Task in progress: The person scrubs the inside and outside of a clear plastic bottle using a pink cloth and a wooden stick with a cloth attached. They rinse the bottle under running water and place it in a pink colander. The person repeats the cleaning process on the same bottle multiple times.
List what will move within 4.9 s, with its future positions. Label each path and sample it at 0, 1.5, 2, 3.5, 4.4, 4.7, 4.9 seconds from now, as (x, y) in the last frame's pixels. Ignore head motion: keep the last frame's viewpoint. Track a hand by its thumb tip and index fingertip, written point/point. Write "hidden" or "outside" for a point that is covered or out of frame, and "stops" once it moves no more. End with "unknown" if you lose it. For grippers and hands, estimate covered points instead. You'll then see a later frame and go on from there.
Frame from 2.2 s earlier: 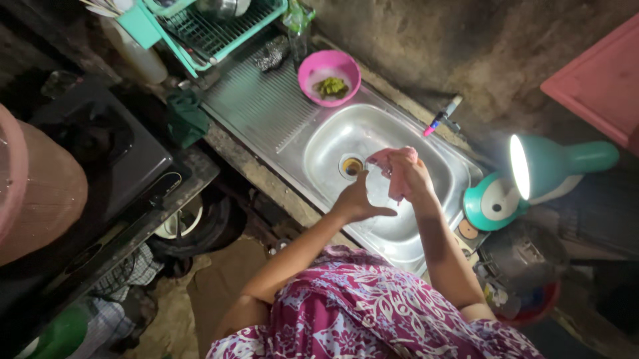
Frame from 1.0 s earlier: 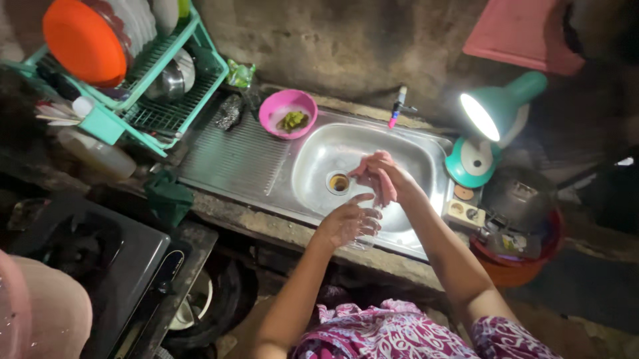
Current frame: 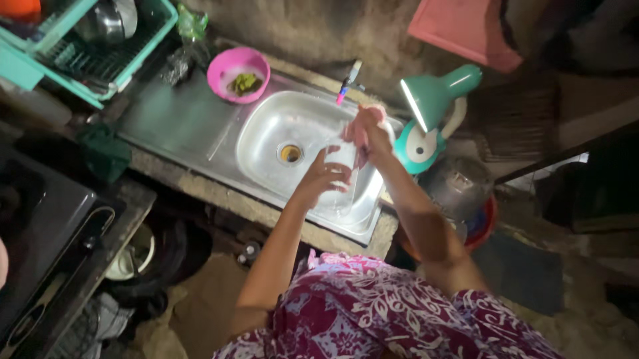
clear plastic bottle: (339, 172) (322, 155) (335, 147) (345, 164) (326, 164) (320, 168) (322, 167)
pink cloth: (363, 130) (334, 159) (342, 163) (360, 155) (339, 168) (329, 156) (347, 167)
left hand: (343, 176)/(336, 149) (311, 129)/(338, 140) (338, 145)/(335, 139) (356, 179)/(334, 154) (317, 144)/(343, 151) (301, 138)/(328, 136) (308, 143)/(343, 163)
right hand: (365, 109)/(355, 117) (335, 179)/(325, 144) (334, 173)/(344, 141) (359, 131)/(357, 134) (328, 163)/(333, 149) (326, 188)/(320, 167) (333, 192)/(323, 177)

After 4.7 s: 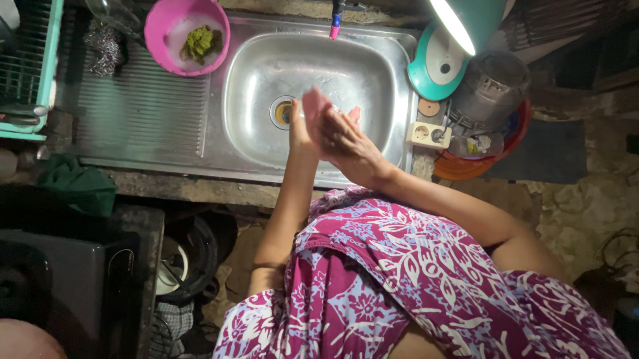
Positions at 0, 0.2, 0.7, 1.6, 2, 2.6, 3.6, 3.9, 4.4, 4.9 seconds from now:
clear plastic bottle: (318, 128) (319, 125) (321, 127) (306, 120) (342, 117) (350, 116) (354, 117) (361, 122) (346, 115) (352, 133)
pink cloth: (324, 118) (348, 125) (380, 133) (366, 114) (354, 136) (325, 144) (333, 105) (303, 111) (332, 115) (329, 127)
left hand: (287, 99)/(317, 89) (296, 102)/(341, 114) (300, 111)/(318, 110) (285, 113)/(318, 110) (348, 129)/(332, 112) (330, 131)/(330, 127) (316, 92)/(310, 90) (267, 104)/(275, 94) (319, 112)/(318, 98) (311, 102)/(318, 99)
right hand: (330, 155)/(317, 133) (339, 156)/(324, 144) (390, 113)/(383, 105) (382, 85)/(369, 86) (338, 102)/(336, 102) (342, 123)/(361, 91) (346, 146)/(354, 111) (352, 113)/(365, 96) (341, 137)/(345, 122) (353, 167)/(357, 112)

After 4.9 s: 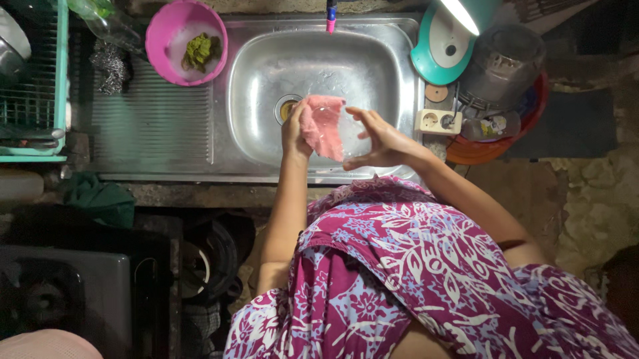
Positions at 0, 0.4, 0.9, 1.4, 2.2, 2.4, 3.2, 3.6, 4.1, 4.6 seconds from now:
clear plastic bottle: (345, 130) (340, 132) (347, 120) (334, 122) (319, 117) (319, 131) (330, 129) (331, 109) (347, 126) (351, 122)
pink cloth: (323, 125) (326, 130) (330, 145) (336, 149) (367, 121) (323, 133) (354, 135) (352, 118) (342, 85) (352, 65)
left hand: (303, 101)/(310, 97) (310, 114)/(322, 107) (312, 123)/(316, 118) (293, 116)/(335, 125) (292, 110)/(326, 117) (300, 112)/(333, 105) (304, 106)/(337, 111) (321, 107)/(317, 95) (364, 131)/(333, 101) (375, 148)/(337, 111)
right hand: (346, 165)/(347, 109) (342, 152)/(348, 109) (350, 133)/(355, 84) (341, 148)/(333, 107) (368, 125)/(368, 97) (338, 157)/(321, 128) (347, 144)/(348, 119) (343, 141)/(346, 108) (337, 93)/(332, 81) (338, 74)/(339, 57)

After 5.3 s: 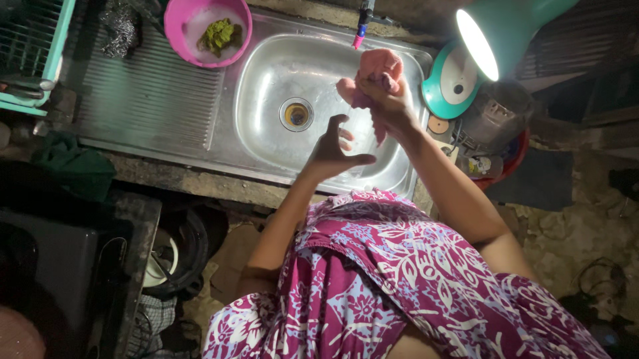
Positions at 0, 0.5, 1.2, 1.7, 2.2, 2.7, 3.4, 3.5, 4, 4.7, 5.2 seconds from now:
clear plastic bottle: (359, 135) (357, 147) (354, 139) (353, 129) (347, 134) (332, 108) (326, 110) (326, 114) (310, 103) (322, 129) (291, 111)
pink cloth: (375, 82) (367, 79) (375, 79) (387, 68) (374, 68) (390, 66) (383, 65) (376, 76) (363, 101) (360, 99) (357, 82)
left hand: (371, 158)/(348, 121) (348, 152)/(376, 139) (354, 160)/(361, 135) (352, 162)/(345, 123) (324, 155)/(367, 145) (307, 119)/(307, 107) (316, 117)/(299, 100) (325, 127)/(301, 100) (307, 104)/(280, 82) (317, 107)/(324, 91) (252, 70)/(276, 65)
right hand: (362, 83)/(368, 65) (364, 83)/(363, 64) (369, 77)/(369, 64) (380, 67)/(381, 54) (375, 67)/(375, 50) (385, 64)/(389, 56) (383, 61)/(383, 57) (377, 67)/(377, 62) (358, 89)/(347, 92) (370, 97)/(370, 62) (396, 81)/(391, 76)

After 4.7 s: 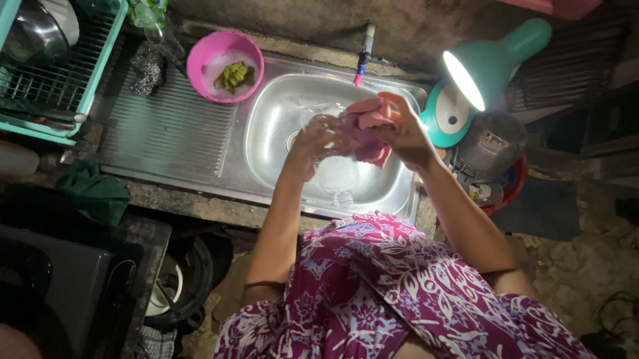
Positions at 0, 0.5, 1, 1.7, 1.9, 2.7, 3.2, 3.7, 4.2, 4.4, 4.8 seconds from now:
clear plastic bottle: (334, 155) (306, 138) (318, 154) (271, 107) (215, 15) outside (200, 1) (289, 57) (291, 71) (271, 83) (254, 71)
pink cloth: (369, 128) (366, 113) (363, 156) (285, 123) (231, 24) outside (215, 6) (294, 61) (308, 72) (291, 80) (260, 75)
wooden stick: hidden hidden hidden hidden hidden hidden hidden (356, 90) (387, 127) (384, 92) (345, 112)
left hand: (330, 135)/(337, 122) (273, 103)/(293, 99) (313, 146)/(329, 107) (237, 78)/(265, 79) outside outside outside (277, 24)/(287, 20) (275, 43)/(291, 36) (263, 53)/(278, 45) (272, 59)/(254, 42)
right hand: (378, 126)/(378, 95) (402, 111)/(397, 108) (337, 101)/(340, 104) outside outside outside outside (389, 130)/(384, 129) (404, 134)/(387, 121) (389, 122)/(388, 120) (388, 152)/(387, 145)

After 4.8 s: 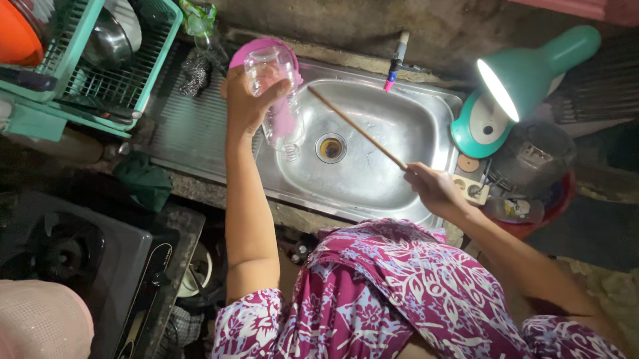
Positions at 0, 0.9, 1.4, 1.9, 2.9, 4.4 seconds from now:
clear plastic bottle: (276, 98) (253, 97) (265, 95) (283, 87) (283, 78) (272, 45)
pink cloth: (281, 102) (337, 110) (338, 138) (337, 158) (333, 144) (339, 119)
wooden stick: (364, 135) (386, 157) (390, 171) (381, 175) (379, 162) (379, 154)
left hand: (292, 88)/(277, 69) (218, 85)/(233, 82) (233, 74)/(246, 81) (271, 66)/(274, 64) (281, 76)/(285, 73) (268, 46)/(275, 46)
right hand: (407, 177)/(406, 169) (412, 189)/(408, 176) (424, 201)/(422, 188) (416, 207)/(408, 198) (408, 191)/(406, 179) (399, 190)/(401, 170)

